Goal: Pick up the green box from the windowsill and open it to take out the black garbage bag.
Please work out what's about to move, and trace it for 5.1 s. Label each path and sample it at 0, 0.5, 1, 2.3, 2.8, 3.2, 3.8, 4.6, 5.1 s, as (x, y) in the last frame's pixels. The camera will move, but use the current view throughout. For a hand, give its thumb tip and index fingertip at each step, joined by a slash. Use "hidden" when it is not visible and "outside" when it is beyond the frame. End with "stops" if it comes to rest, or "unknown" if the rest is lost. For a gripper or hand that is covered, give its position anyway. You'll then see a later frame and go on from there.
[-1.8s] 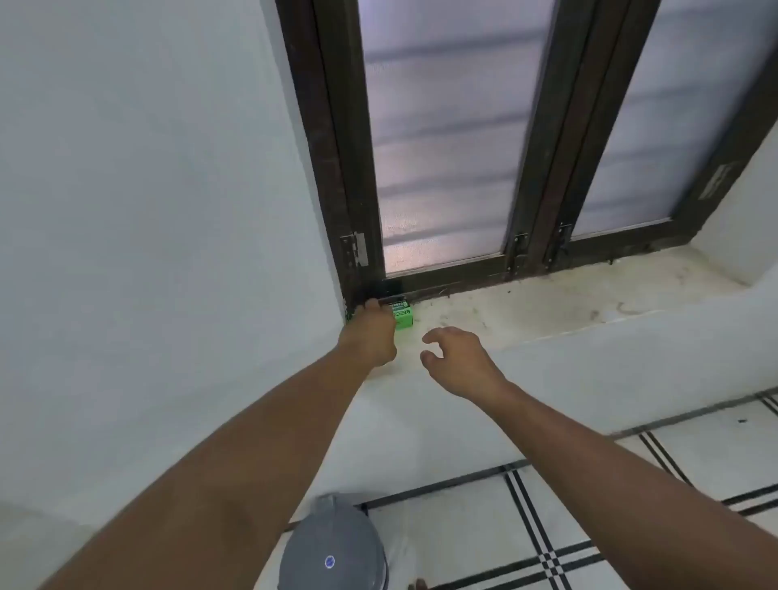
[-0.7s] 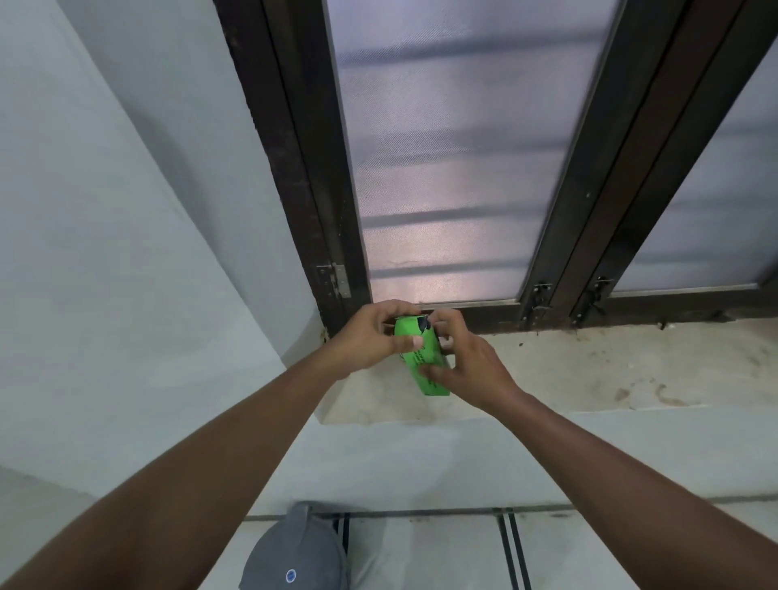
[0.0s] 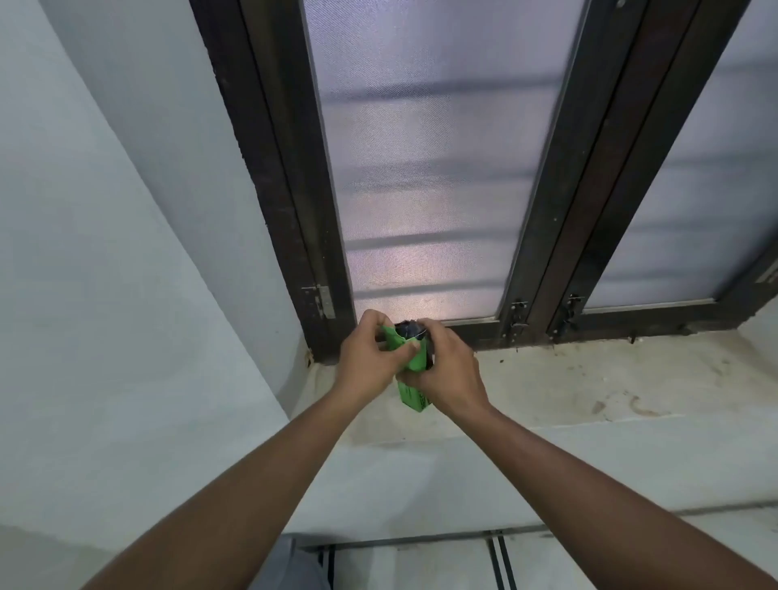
green cardboard box: (412, 369) (398, 345) (393, 347) (404, 321) (402, 322) (399, 325) (404, 333) (405, 336) (387, 344)
roll of black garbage bags: (410, 330) (417, 338) (440, 363) hidden hidden hidden (446, 337) (451, 335) (461, 340)
left hand: (415, 345)/(393, 334) (417, 353)/(412, 321) (409, 359)/(451, 327) (421, 333)/(442, 329) (427, 344)/(441, 332) (414, 346)/(432, 336) (413, 357)/(432, 324) (414, 362)/(433, 333) (393, 371)/(401, 328)
right hand: (397, 378)/(415, 326) (426, 335)/(411, 345) (437, 377)/(433, 370) (439, 354)/(438, 345) (440, 346)/(437, 340) (431, 336)/(430, 342) (447, 340)/(454, 355) (436, 337)/(438, 341) (487, 333)/(489, 335)

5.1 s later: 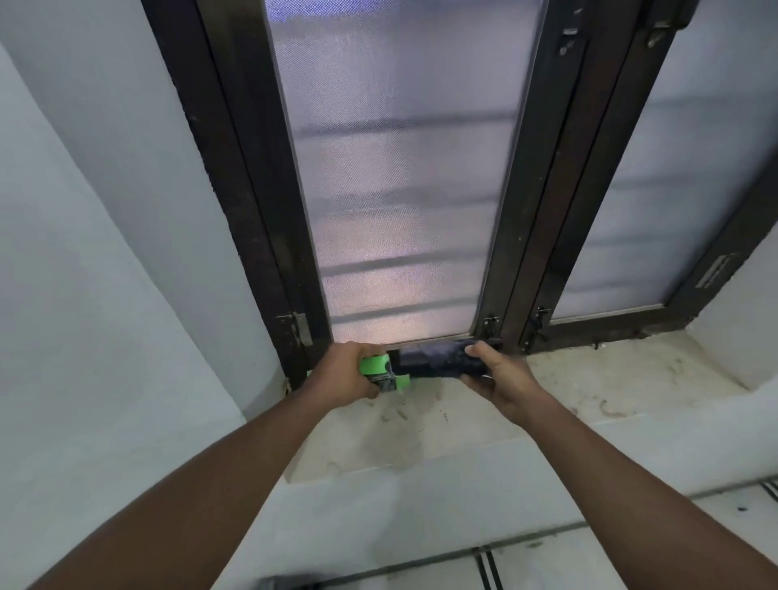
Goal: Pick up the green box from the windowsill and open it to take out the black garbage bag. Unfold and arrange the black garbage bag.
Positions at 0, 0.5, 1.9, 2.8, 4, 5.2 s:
green cardboard box: (367, 369) (359, 408) (332, 415) stops
roll of black garbage bags: (440, 359) (431, 367) (386, 393) (377, 401) (368, 422) (374, 436)
black garbage bag: hidden hidden (430, 402) (429, 417) (432, 433) (435, 439)
left hand: (376, 395)/(380, 351) (394, 393)/(380, 365) (406, 384)/(406, 379) (400, 405)/(395, 388) (399, 425)/(393, 408) (407, 433)/(395, 414)
right hand: (464, 351)/(466, 352) (447, 366)/(451, 366) (404, 373)/(403, 378) (417, 397)/(423, 388) (412, 408)/(423, 411) (436, 418)/(416, 417)

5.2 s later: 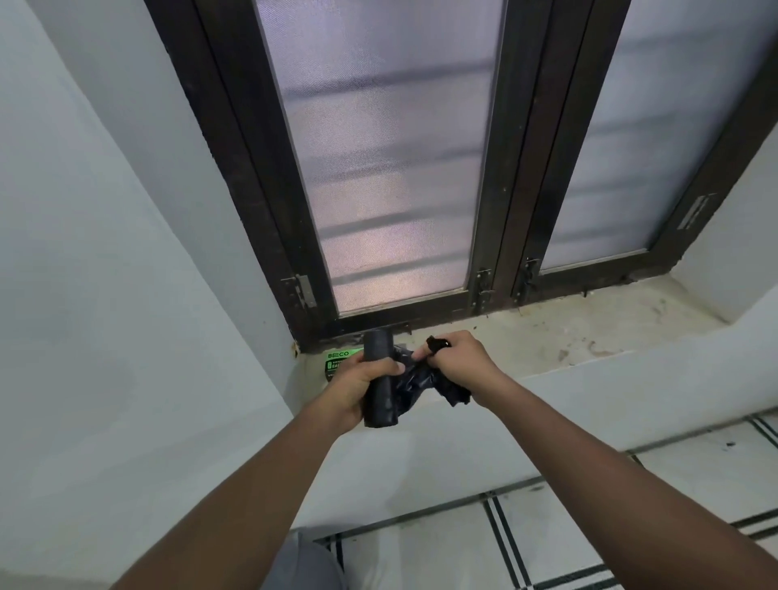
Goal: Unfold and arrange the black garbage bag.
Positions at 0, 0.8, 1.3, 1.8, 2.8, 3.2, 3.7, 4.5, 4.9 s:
roll of black garbage bags: (379, 378) (376, 377) (385, 377) (395, 383) (397, 373) (386, 364) (381, 367) (376, 352) (358, 353)
black garbage bag: (435, 377) (437, 375) (437, 375) (443, 373) (434, 375) (438, 367) (437, 372) (430, 358) (454, 351)
left hand: (409, 372)/(397, 360) (398, 368)/(395, 360) (406, 368)/(407, 358) (410, 377)/(414, 360) (412, 369)/(414, 353) (403, 351)/(398, 334) (408, 365)/(394, 350) (391, 341)/(377, 335) (374, 336)/(363, 337)
right hand: (435, 359)/(416, 359) (433, 364)/(416, 355) (416, 349)/(420, 347) (418, 353)/(427, 358) (411, 348)/(409, 356) (409, 351)/(418, 349) (416, 358)/(417, 358) (428, 352)/(426, 344) (454, 337)/(453, 329)

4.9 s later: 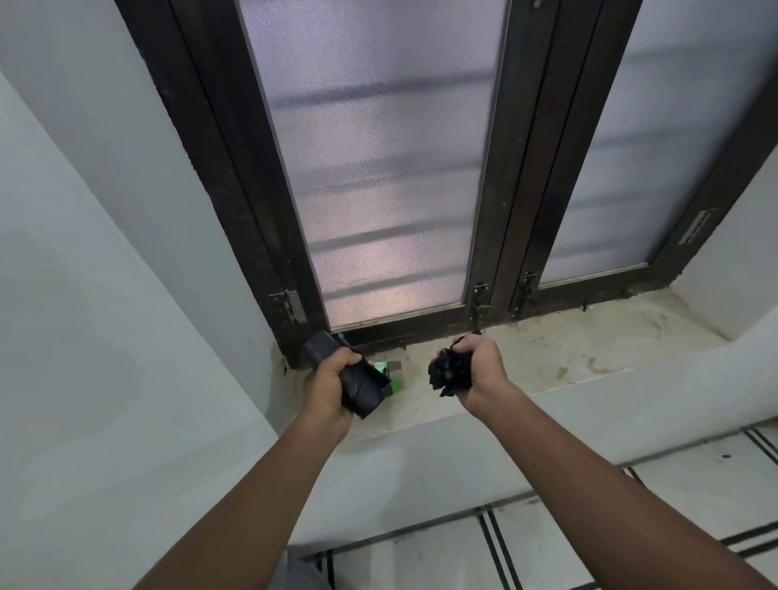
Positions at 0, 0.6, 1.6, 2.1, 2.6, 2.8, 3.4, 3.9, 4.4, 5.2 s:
green cardboard box: (381, 373) (381, 373) (381, 373) (381, 374) (364, 369) (369, 368) (348, 386) (339, 384) (338, 384) (331, 385)
roll of black garbage bags: (349, 373) (384, 368) (422, 350) (422, 353) (432, 352) (423, 339) (390, 346) (372, 350) (354, 359) (348, 357)
black garbage bag: (450, 371) (442, 364) (472, 363) stops
left hand: (366, 357)/(355, 356) (397, 358)/(373, 345) (425, 349)/(413, 340) (379, 348)/(382, 344) (395, 359)/(387, 367) (388, 359)/(383, 340) (375, 387)/(357, 333) (373, 380)/(352, 336) (369, 385)/(342, 335) (359, 384)/(336, 343)
right hand: (450, 357)/(449, 348) (429, 354)/(434, 333) (428, 373)/(415, 320) (415, 370)/(420, 333) (428, 360)/(425, 330) (425, 348)/(411, 323) (386, 342)/(367, 341) (371, 345)/(375, 333) (362, 368)/(344, 349) (357, 347)/(351, 339)

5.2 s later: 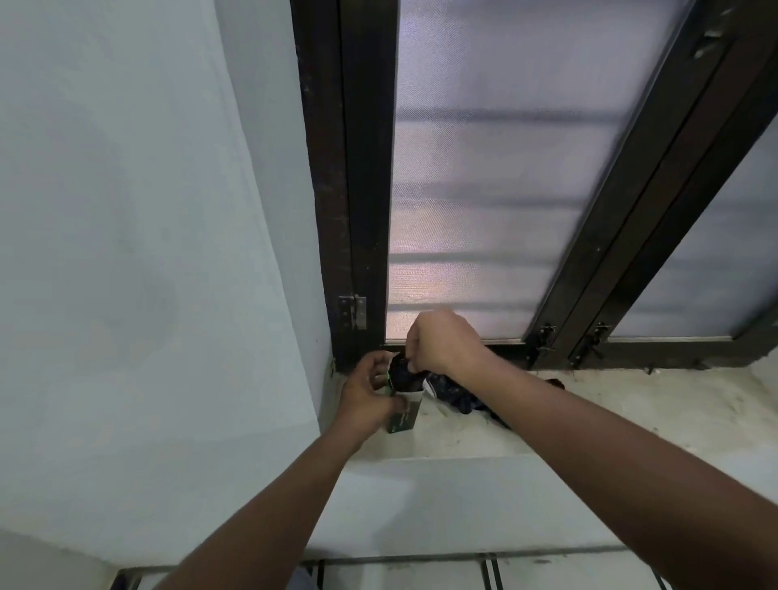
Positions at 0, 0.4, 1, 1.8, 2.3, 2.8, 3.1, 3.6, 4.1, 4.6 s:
green cardboard box: (405, 406) (404, 406) (407, 406) (394, 399) (380, 383) (375, 385) (374, 383) (376, 384) (381, 393) (381, 380)
black garbage bag: (474, 400) (474, 400) (474, 400) (474, 400) (474, 400) (474, 400) (526, 395) (508, 405) stops
left hand: (410, 404)/(394, 357) (417, 398)/(401, 364) (409, 398)/(404, 372) (403, 392)/(377, 372) (354, 385)/(342, 377) (351, 394)/(348, 377) (365, 394)/(377, 363) (349, 383)/(353, 361) (384, 406)/(371, 376) (350, 372)/(354, 366)
right hand: (417, 367)/(413, 357) (401, 378)/(420, 360) (411, 361)/(409, 363) (409, 381)/(401, 373) (404, 389)/(416, 371) (408, 403)/(402, 381) (417, 416)/(416, 386) (401, 403)/(398, 369) (398, 374)/(412, 385) (392, 371)/(407, 375)

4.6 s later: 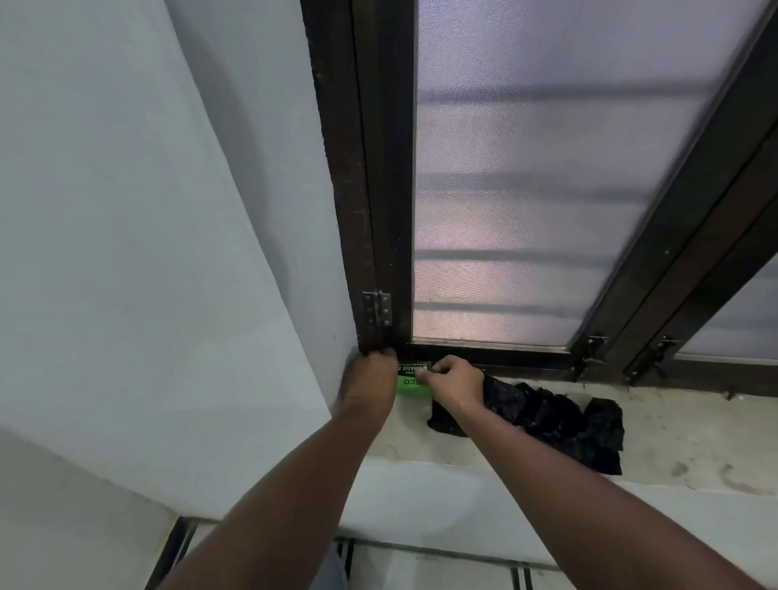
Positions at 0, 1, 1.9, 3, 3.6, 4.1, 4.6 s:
green cardboard box: (405, 378) (406, 381) (393, 393) stops
black garbage bag: (541, 416) (535, 415) (503, 438) outside outside outside outside
left hand: (372, 368)/(378, 362) (371, 390)/(385, 367) (517, 374)/(503, 376) outside outside outside outside
right hand: (417, 371)/(433, 375) (440, 381)/(437, 381) (502, 476)/(492, 460) outside outside outside outside

